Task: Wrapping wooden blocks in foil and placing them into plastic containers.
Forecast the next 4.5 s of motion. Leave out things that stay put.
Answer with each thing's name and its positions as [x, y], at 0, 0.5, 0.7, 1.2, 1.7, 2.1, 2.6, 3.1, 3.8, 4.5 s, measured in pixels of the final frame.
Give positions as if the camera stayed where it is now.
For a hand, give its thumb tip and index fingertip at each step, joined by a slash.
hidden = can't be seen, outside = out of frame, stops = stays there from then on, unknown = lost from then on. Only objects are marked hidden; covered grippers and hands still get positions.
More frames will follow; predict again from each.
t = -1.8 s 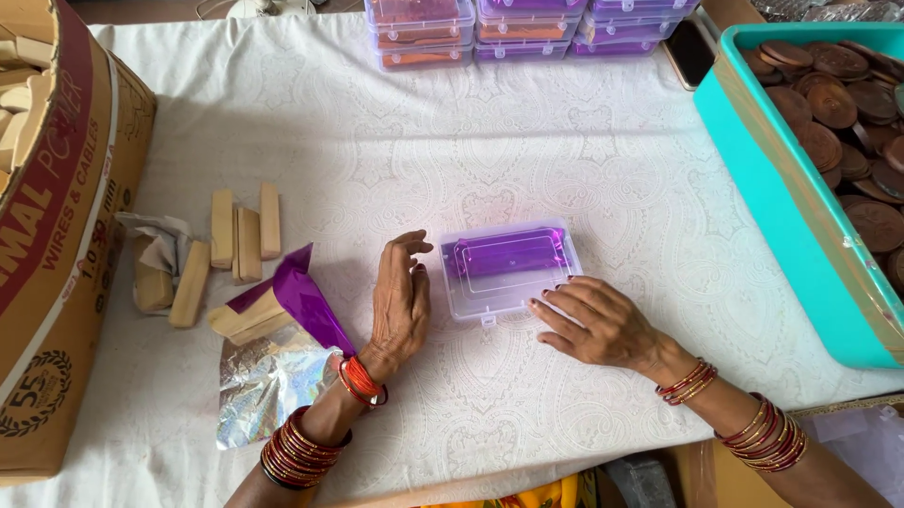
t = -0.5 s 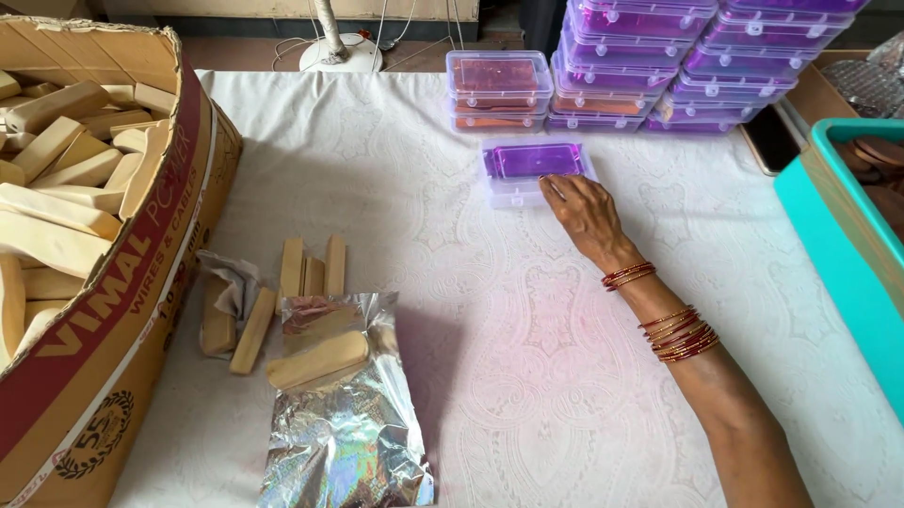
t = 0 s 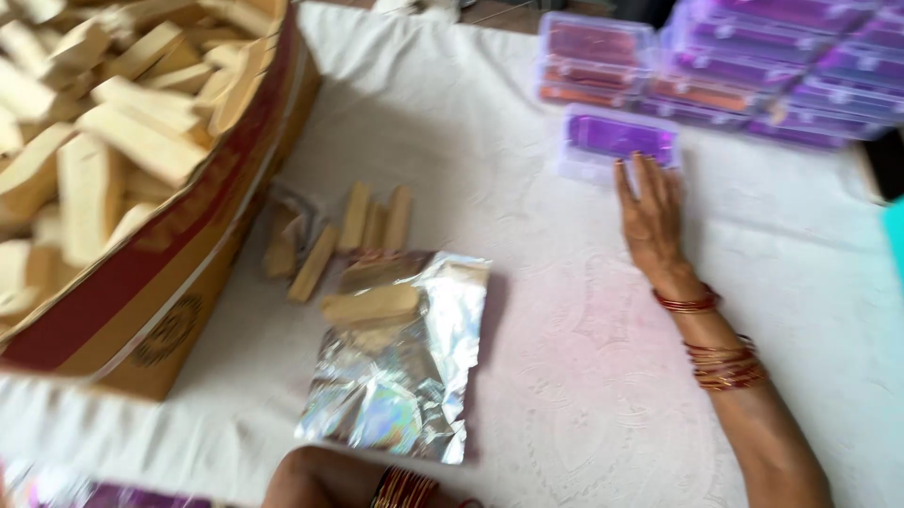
silver and purple foil sheet: [400, 360] [380, 368] [375, 363] [379, 373] [381, 373] [376, 384] [371, 379] [375, 379] [393, 373] [417, 379]
white wiping cloth: [292, 216] [292, 216] [292, 216] [292, 216] [292, 216] [292, 216] [292, 216] [300, 219] [656, 281] [724, 309]
pale wooden block: [398, 219] [398, 219] [398, 219] [414, 239] [429, 259] [441, 271] [596, 347] [605, 350] [605, 350] [584, 319]
pale wooden block: [353, 216] [353, 216] [353, 216] [351, 224] [408, 218] [435, 230] [590, 308] [602, 303] stops
wooden block with dark groove: [376, 227] [376, 227] [376, 227] [374, 229] [397, 244] [397, 252] stops
right hand: [639, 193]/[618, 161] [457, 287]/[427, 271] [431, 281]/[393, 264] [387, 218]/[360, 193] [415, 252]/[417, 202] [442, 270]/[455, 228] [583, 326]/[598, 288] [308, 234]/[321, 185] [687, 263]/[691, 242] [800, 299]/[755, 276]

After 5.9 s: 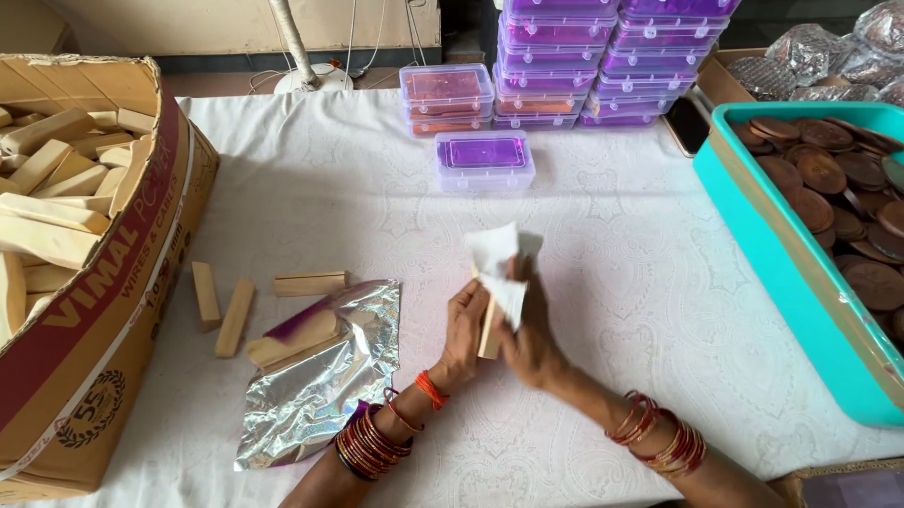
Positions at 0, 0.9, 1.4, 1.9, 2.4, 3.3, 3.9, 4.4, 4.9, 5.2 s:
white wiping cloth: [501, 267] [502, 282] [510, 272] [516, 277] [497, 277] [445, 227] [444, 251] [455, 262] [554, 311] [531, 301]
pale wooden block: [492, 327] [497, 340] [500, 339] [504, 345] hidden hidden [423, 253] [437, 255] [528, 302] [499, 313]
left hand: [483, 288]/[494, 280] [497, 299]/[508, 288] [504, 303]/[510, 284] [504, 308]/[512, 284] [499, 309]/[493, 265] [430, 207]/[418, 175] [435, 231]/[429, 214] [449, 238]/[451, 223] [554, 294]/[549, 267] [512, 275]/[519, 264]
right hand: [503, 322]/[514, 258] [500, 337]/[507, 277] [513, 328]/[532, 267] [515, 328]/[531, 272] [513, 332]/[519, 280] [497, 305]/[484, 325] [546, 274]/[531, 294] [774, 430]/[765, 411] outside/[901, 450] [589, 349]/[578, 324]

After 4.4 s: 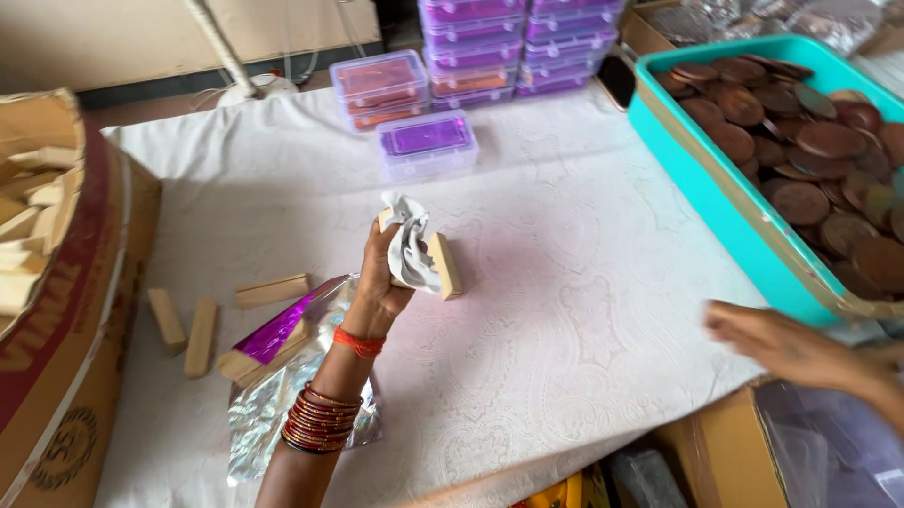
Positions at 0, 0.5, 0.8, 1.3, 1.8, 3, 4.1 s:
white wiping cloth: [410, 246] [511, 276] [489, 272] [463, 246] [463, 250] [415, 289] [413, 267]
pale wooden block: [391, 243] [487, 273] [461, 289] [454, 284] [436, 273] hidden hidden
left hand: [400, 224]/[399, 210] [508, 260]/[502, 237] [466, 249]/[473, 238] [417, 247]/[456, 249] [417, 252]/[432, 232] [460, 286]/[454, 255] [413, 268]/[423, 227]
right hand: [727, 349]/[718, 335] [843, 381]/[831, 342] [544, 302]/[531, 281] [466, 244]/[469, 247] [482, 257]/[474, 248] [447, 313]/[454, 256] [457, 230]/[465, 196]

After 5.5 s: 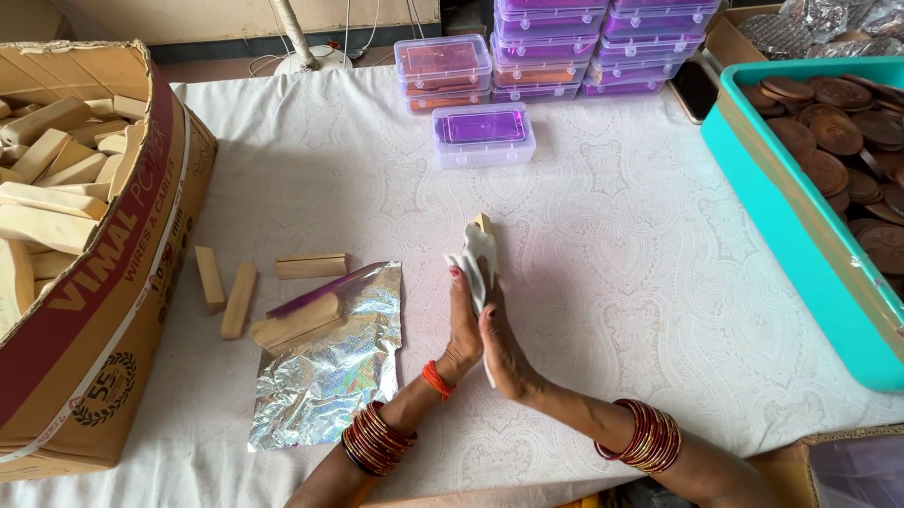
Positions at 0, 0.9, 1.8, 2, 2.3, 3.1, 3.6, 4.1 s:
white wiping cloth: [477, 271] [483, 284] [494, 279] [496, 268] [502, 268] [467, 248] [473, 264] [466, 265]
left hand: [461, 282]/[477, 257] [461, 283]/[479, 238] [472, 280]/[500, 250] [473, 290]/[498, 256] [479, 288]/[500, 262] [459, 268]/[463, 252] [456, 272]/[477, 255] [432, 282]/[466, 244]
right hand: [504, 296]/[505, 243] [496, 307]/[513, 265] [505, 295]/[527, 261] [501, 289]/[531, 246] [519, 283]/[542, 248] [495, 239]/[499, 227] [476, 292]/[488, 253] [477, 298]/[495, 261]

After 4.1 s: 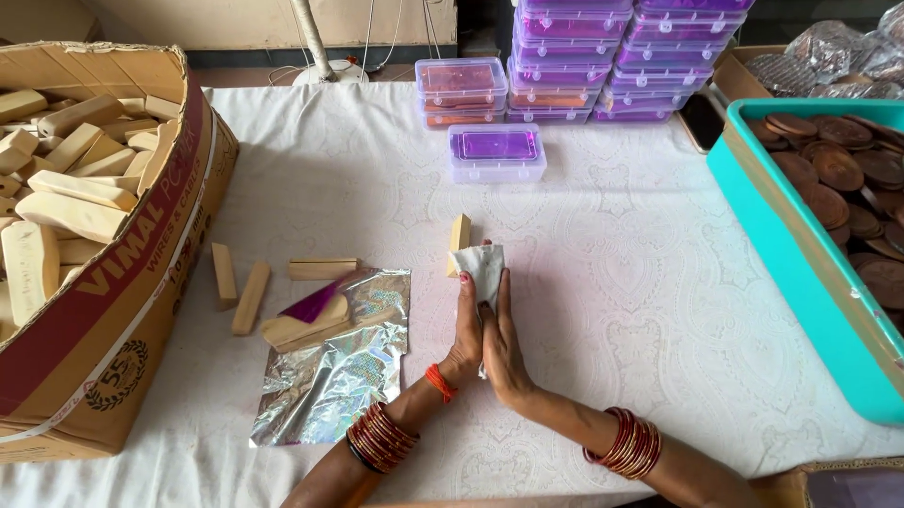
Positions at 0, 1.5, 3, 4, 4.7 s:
white wiping cloth: [482, 272] [492, 276] [487, 270] [513, 264] [480, 273]
left hand: [447, 287]/[482, 253] [476, 279]/[481, 246] [471, 275]/[490, 251] [500, 280]/[495, 246] [469, 277]/[478, 256]
right hand: [491, 304]/[509, 271] [501, 309]/[522, 267] [510, 301]/[526, 256] [521, 293]/[530, 254] [493, 314]/[508, 261]

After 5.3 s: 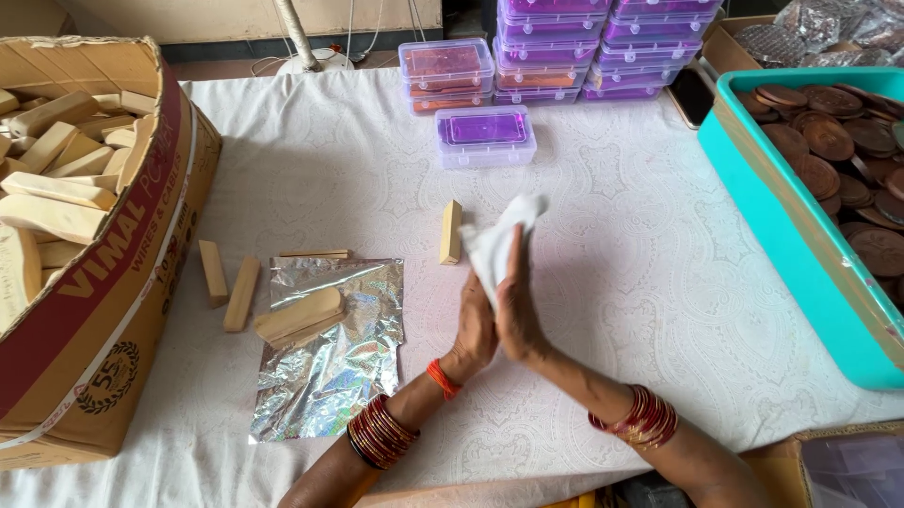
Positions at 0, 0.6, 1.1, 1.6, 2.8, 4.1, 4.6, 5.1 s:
white wiping cloth: [496, 246] [505, 233] [484, 247] [469, 251] [453, 287] [474, 270] [466, 280] [461, 284]
left hand: [486, 269]/[487, 241] [493, 273]/[482, 237] [478, 270]/[466, 233] [460, 272]/[471, 242] [451, 304]/[462, 254] [467, 278]/[473, 254] [461, 276]/[467, 248] [449, 274]/[463, 247]
right hand: [505, 290]/[513, 230] [508, 281]/[521, 225] [491, 298]/[509, 243] [469, 307]/[489, 240] [451, 345]/[463, 272] [481, 317]/[506, 255] [472, 333]/[494, 267] [466, 341]/[484, 273]

